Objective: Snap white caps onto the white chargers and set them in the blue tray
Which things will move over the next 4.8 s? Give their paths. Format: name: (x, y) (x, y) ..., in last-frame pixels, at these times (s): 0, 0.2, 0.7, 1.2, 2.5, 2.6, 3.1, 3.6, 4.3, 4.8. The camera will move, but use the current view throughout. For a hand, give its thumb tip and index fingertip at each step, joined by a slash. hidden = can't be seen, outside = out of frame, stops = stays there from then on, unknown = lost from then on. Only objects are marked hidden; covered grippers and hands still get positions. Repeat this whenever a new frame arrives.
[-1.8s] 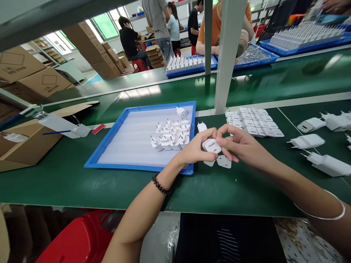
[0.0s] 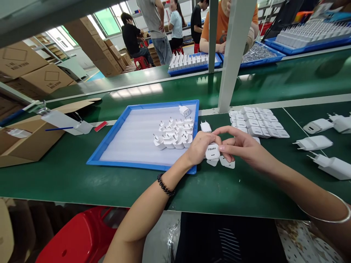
white charger: (212, 150) (212, 150) (219, 141) (220, 142) (225, 145) stops
white charger cap: (213, 152) (214, 152) (221, 140) (222, 142) (228, 146) (228, 147) (229, 148) (229, 147) (228, 146) (226, 148)
left hand: (217, 135)/(218, 153) (217, 136)/(217, 154) (220, 128)/(226, 138) (220, 129)/(231, 140) (228, 149)/(236, 145) (229, 149)/(237, 146) (223, 142)/(236, 145) (223, 142)/(237, 145) (227, 140)/(236, 144) (227, 142)/(235, 147)
right hand: (217, 146)/(213, 138) (216, 146)/(212, 137) (218, 148)/(216, 134) (218, 148)/(219, 139) (222, 150)/(222, 141) (222, 150)/(223, 141) (220, 154)/(223, 144) (219, 156)/(224, 144) (220, 155)/(223, 143) (221, 153)/(222, 143)

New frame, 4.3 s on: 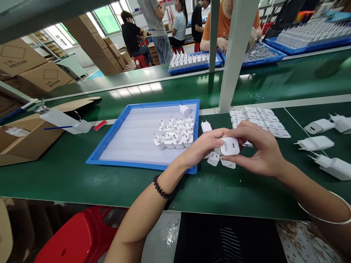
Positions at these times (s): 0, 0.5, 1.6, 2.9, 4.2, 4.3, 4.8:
white charger: (228, 146) (227, 148) (226, 148) (229, 152) (231, 146) (235, 140) (234, 139)
white charger cap: (230, 146) (228, 148) (229, 150) (231, 153) (233, 146) (239, 138) (236, 139)
left hand: (229, 140)/(238, 145) (229, 142)/(237, 147) (225, 154)/(238, 147) (224, 153)/(240, 148) (234, 153)/(245, 142) (233, 148)/(240, 130) (232, 140)/(245, 137)
right hand: (221, 155)/(224, 143) (222, 153)/(223, 143) (226, 150)/(222, 143) (224, 158)/(225, 149) (225, 154)/(231, 142) (226, 151)/(236, 139) (223, 147)/(238, 142)

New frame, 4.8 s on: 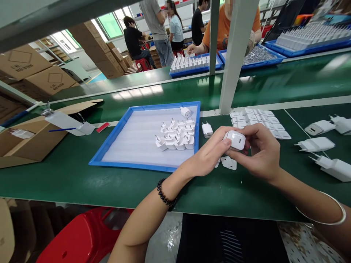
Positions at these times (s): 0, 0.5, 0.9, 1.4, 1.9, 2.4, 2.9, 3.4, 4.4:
white charger: (235, 140) (230, 150) (229, 152) (223, 142) (170, 116) (165, 139) (162, 155) stops
white charger cap: (237, 140) (233, 151) (231, 153) (227, 142) hidden hidden hidden hidden hidden
white charger: (207, 130) (207, 130) (207, 130) (207, 130) (207, 130) (207, 130) (207, 130) (208, 130) (217, 132)
white charger cap: (226, 161) (226, 161) (226, 161) (226, 161) (226, 161) (226, 161) (226, 161) (226, 162) (241, 131)
left hand: (232, 141)/(245, 138) (233, 144)/(232, 145) (236, 146)/(229, 146) (237, 157)/(230, 135) (175, 121)/(174, 112) (160, 131)/(157, 137) (160, 120)/(161, 120) (207, 135)/(212, 132) (227, 140)/(214, 131)
right hand: (224, 148)/(238, 143) (223, 155)/(231, 149) (223, 156)/(227, 149) (223, 149)/(226, 139) (228, 128)/(233, 115) (232, 126)/(233, 123) (231, 127)/(231, 125) (222, 161)/(223, 156) (232, 124)/(246, 133)

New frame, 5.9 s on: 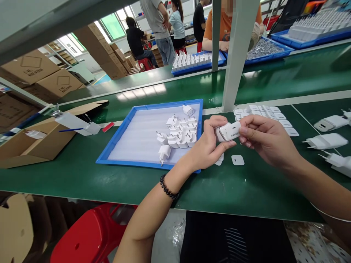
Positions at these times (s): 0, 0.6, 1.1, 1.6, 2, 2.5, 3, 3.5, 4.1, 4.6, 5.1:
white charger: (224, 133) (226, 135) (226, 135) (227, 135) (227, 136) (227, 136) (227, 136) (225, 138) (221, 143) (221, 148) (223, 146)
white charger cap: (233, 130) (231, 133) (230, 134) (230, 133) (230, 134) (230, 135) (231, 135) (227, 138) (225, 142) (223, 147) (225, 145)
left hand: (235, 144)/(227, 127) (237, 146)/(230, 129) (236, 144)/(230, 130) (234, 144)/(232, 127) (234, 145)/(234, 126) (234, 145)/(231, 132) (235, 147)/(229, 132) (235, 151)/(224, 134) (239, 153)/(222, 140) (236, 150)/(222, 148) (228, 145)/(226, 137)
right hand: (236, 129)/(239, 132) (234, 134)/(238, 134) (231, 135)/(238, 135) (231, 134)/(238, 135) (231, 134)/(239, 136) (230, 136)/(238, 136) (228, 137)/(239, 135) (236, 128)/(232, 129) (234, 133)/(230, 134) (235, 135)/(234, 143) (237, 127)/(234, 136)

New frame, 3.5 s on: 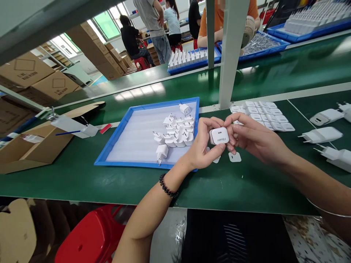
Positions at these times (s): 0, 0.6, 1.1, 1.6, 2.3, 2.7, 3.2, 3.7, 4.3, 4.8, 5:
white charger: (218, 136) (215, 141) (214, 146) (217, 144) (222, 139) (222, 141) (221, 143) (222, 141) (221, 140) (221, 141) (222, 138)
white charger cap: (220, 136) (218, 141) (217, 146) (218, 144) (223, 139) (224, 143) (224, 145) (223, 142) (222, 141) (223, 142) (223, 137)
left hand: (230, 149)/(219, 132) (233, 151)/(216, 138) (231, 148)/(216, 146) (222, 143)/(220, 135) (233, 154)/(224, 130) (226, 149)/(225, 130) (226, 139)/(224, 129) (222, 137)/(219, 127) (225, 137)/(218, 126) (230, 139)/(217, 125) (228, 145)/(218, 123)
right hand: (230, 126)/(226, 127) (228, 131)/(224, 132) (228, 133)/(228, 140) (230, 125)/(228, 134) (223, 146)/(219, 135) (223, 145)/(220, 139) (219, 145)/(219, 140) (218, 146)/(220, 140) (217, 148)/(220, 139) (217, 150)/(217, 137) (216, 150)/(217, 134)

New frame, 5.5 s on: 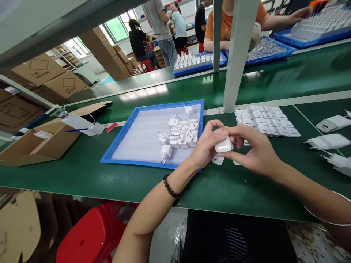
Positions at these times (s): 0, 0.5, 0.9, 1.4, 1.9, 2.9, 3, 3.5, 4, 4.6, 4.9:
white charger: (223, 144) (174, 107) (169, 132) hidden hidden hidden hidden hidden hidden hidden hidden
white charger: (341, 164) (341, 164) (341, 164) (341, 164) outside (209, 125) (217, 128) (223, 130) (230, 134) (236, 137) (237, 138)
white charger cap: (237, 162) (237, 162) (237, 162) (237, 162) (237, 162) (238, 158) (238, 159) (242, 134) (248, 139) (246, 137) (244, 138)
left hand: (232, 135)/(222, 126) (181, 110)/(174, 105) (168, 126)/(168, 127) (198, 117)/(199, 118) (207, 152)/(209, 152) (221, 124)/(211, 119) (229, 131)/(217, 123) (233, 136)/(225, 125) (238, 144)/(233, 134) (241, 147)/(232, 136) (244, 149)/(237, 137)
right hand: (221, 150)/(223, 138) (228, 129)/(224, 125) (227, 130)/(225, 126) (258, 106)/(256, 104) (301, 151)/(302, 137) (236, 164)/(237, 155) (236, 164)/(240, 160) (246, 133)/(233, 130) (248, 137)/(247, 133) (248, 137)/(249, 137) (246, 138)/(248, 137)

